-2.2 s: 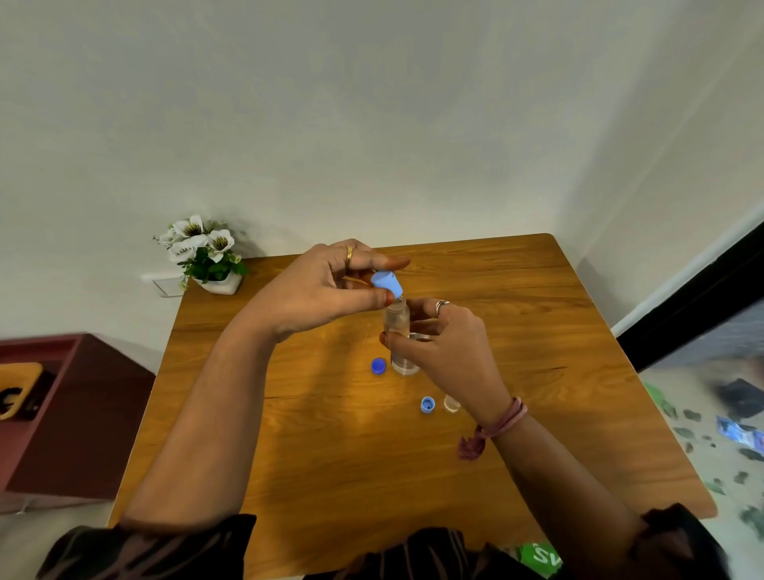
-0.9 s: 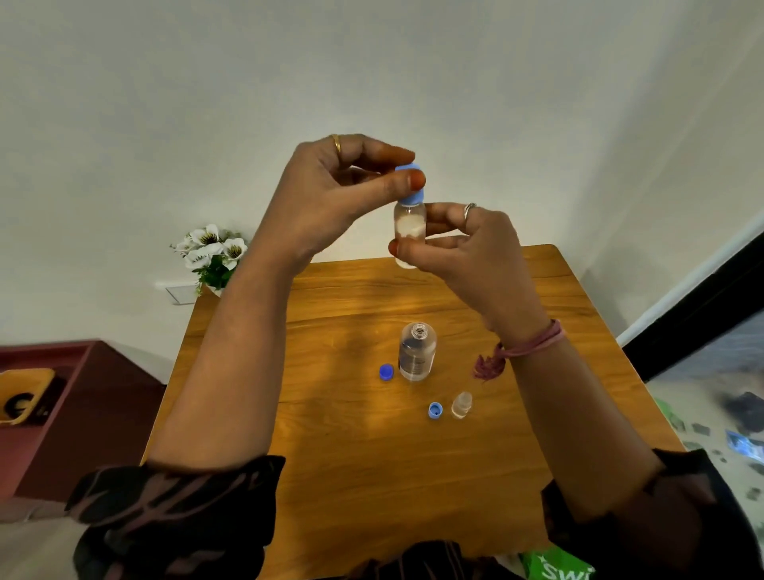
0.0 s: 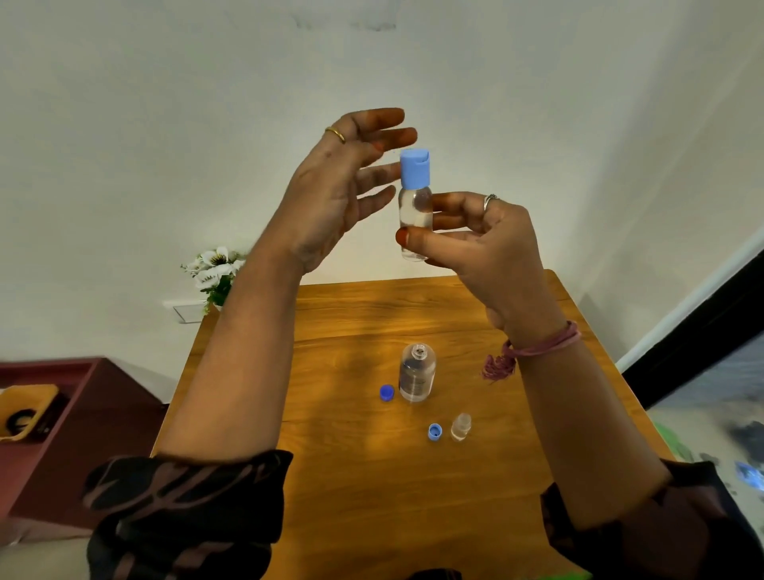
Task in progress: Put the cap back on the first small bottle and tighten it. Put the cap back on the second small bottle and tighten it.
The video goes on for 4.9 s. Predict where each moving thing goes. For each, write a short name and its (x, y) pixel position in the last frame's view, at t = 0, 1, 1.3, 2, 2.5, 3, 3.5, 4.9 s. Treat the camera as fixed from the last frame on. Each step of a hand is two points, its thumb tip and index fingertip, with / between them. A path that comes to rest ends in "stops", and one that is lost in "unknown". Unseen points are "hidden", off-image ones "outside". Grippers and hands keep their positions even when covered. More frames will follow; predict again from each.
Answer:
small clear bottle: (415, 220) (411, 218) (407, 235) (382, 414) (387, 432) (388, 437) stops
light blue cap: (415, 169) (412, 167) (415, 197) (383, 405) (387, 423) stops
small clear bottle: (461, 427) (461, 427) (461, 427) (461, 427) (461, 427) (461, 427) (461, 426) (475, 313)
light blue cap: (434, 432) (434, 432) (434, 432) (434, 432) (434, 432) (434, 432) hidden (436, 278)
left hand: (380, 143)/(403, 121) (428, 165)/(418, 148) (426, 205)/(425, 182) (393, 421)/(388, 398) (396, 436)/(390, 414) (415, 420)/(407, 382) (441, 440)/(437, 405) (443, 295)/(437, 266)
right hand: (405, 233)/(421, 202) (401, 229)/(417, 203) (388, 253)/(406, 228) (422, 357)/(429, 365) (454, 370)/(458, 378) (478, 394)/(485, 391) (452, 449)/(465, 413) (463, 323)/(468, 310)

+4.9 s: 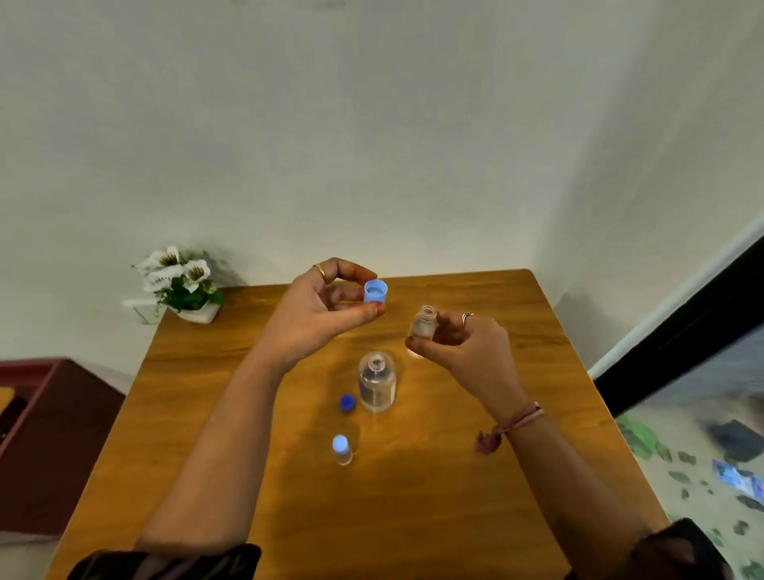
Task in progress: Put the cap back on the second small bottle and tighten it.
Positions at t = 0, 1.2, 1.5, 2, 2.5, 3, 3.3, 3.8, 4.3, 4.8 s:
small clear bottle: (423, 329) (352, 167) (344, 168) (332, 153) (333, 156) (337, 151) (328, 156) (331, 154) (334, 166) (340, 183)
light blue cap: (375, 293) (310, 99) (321, 93) (306, 64) (313, 82) (321, 73) (307, 80) (309, 76) (317, 95) (323, 117)
left hand: (381, 312)/(377, 279) (306, 104)/(325, 71) (317, 103)/(337, 57) (341, 71)/(335, 38) (332, 48)/(328, 51) (288, 45)/(291, 34) (330, 61)/(330, 38) (335, 67)/(322, 43) (339, 102)/(327, 73) (339, 119)/(336, 86)
right hand: (409, 339)/(417, 325) (332, 176)/(348, 148) (322, 172)/(341, 148) (306, 153)/(326, 131) (305, 153)/(325, 137) (309, 147)/(324, 115) (301, 154)/(315, 129) (304, 145)/(323, 124) (310, 161)/(332, 135) (315, 177)/(339, 151)

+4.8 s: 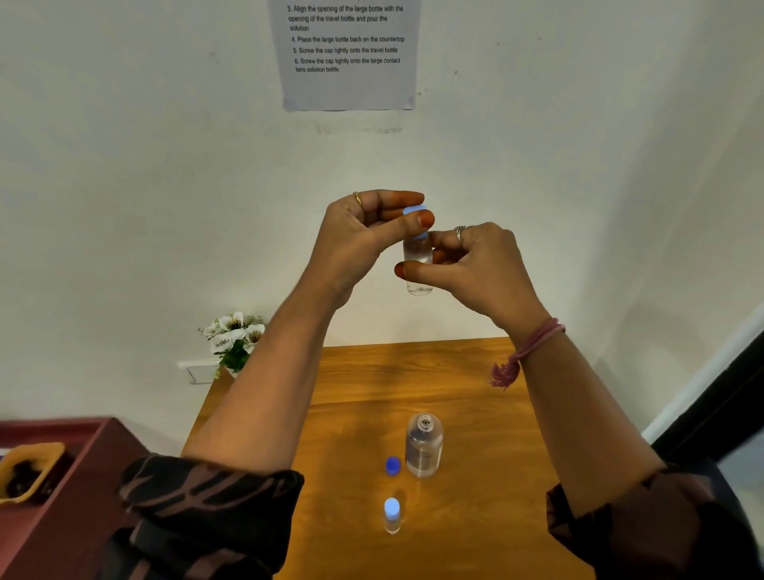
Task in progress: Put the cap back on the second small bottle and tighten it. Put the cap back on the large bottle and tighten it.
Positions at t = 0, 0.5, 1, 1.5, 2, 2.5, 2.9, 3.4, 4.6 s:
small clear bottle: (418, 263) (437, 359) (434, 482) (428, 518) stops
light blue cap: (415, 219) (436, 328) (437, 467) (430, 504) stops
large clear solution bottle: (424, 446) (424, 446) (424, 446) (424, 446) (424, 446) (424, 446) (424, 441) (424, 440) (432, 338)
dark blue cap: (393, 465) (393, 465) (393, 465) (393, 465) (393, 465) (393, 465) (391, 465) (388, 416) (420, 284)
left hand: (423, 218)/(421, 196) (393, 301)/(395, 285) (361, 403)/(367, 394) (359, 430)/(363, 421) (364, 433)/(368, 423) (392, 473)/(379, 446) (397, 474)/(391, 446) (392, 424)/(388, 407) (426, 292)/(425, 265)
right hand: (400, 259)/(414, 238) (424, 361)/(436, 334) (428, 492)/(432, 471) (423, 528)/(433, 498) (429, 537)/(431, 493) (451, 462)/(461, 434) (415, 470)/(438, 423) (414, 455)/(431, 426) (416, 348)/(435, 311)

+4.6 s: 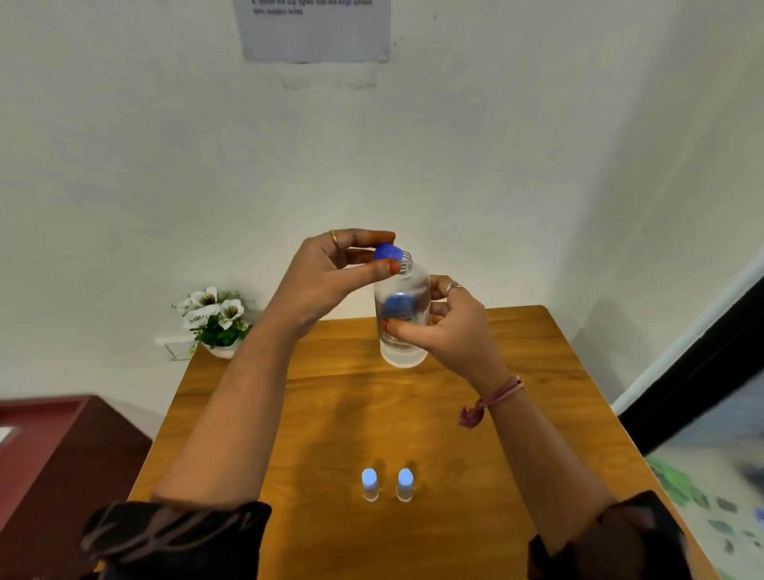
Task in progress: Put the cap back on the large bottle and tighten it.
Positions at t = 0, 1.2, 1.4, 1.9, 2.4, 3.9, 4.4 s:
large clear solution bottle: (403, 312) (392, 216) (393, 218) (397, 222) (397, 230) (405, 255) (404, 288)
dark blue cap: (388, 255) (391, 108) (395, 113) (398, 123) (396, 136) (407, 172) (406, 224)
left hand: (394, 264)/(394, 235) (398, 113)/(399, 77) (388, 115)/(402, 86) (397, 110)/(401, 86) (401, 103)/(415, 103) (415, 161)/(412, 138) (415, 200)/(418, 199)
right hand: (386, 323)/(407, 283) (370, 207)/(405, 166) (372, 209)/(407, 171) (375, 213)/(408, 177) (375, 225)/(407, 185) (386, 250)/(415, 212) (386, 287)/(412, 252)

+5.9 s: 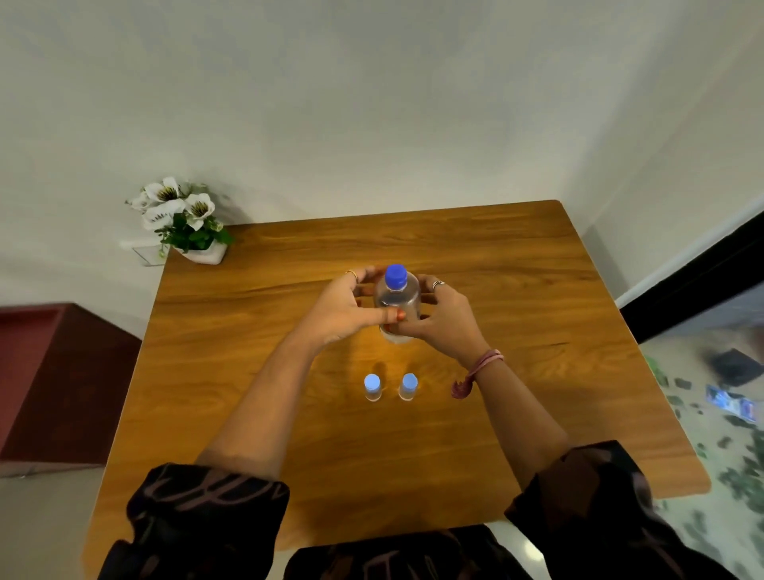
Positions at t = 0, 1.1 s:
large clear solution bottle: (398, 306) (388, 333)
dark blue cap: (395, 276) (392, 313)
left hand: (403, 315)/(384, 269) (398, 343)/(377, 300)
right hand: (385, 322)/(402, 283) (381, 352)/(391, 320)

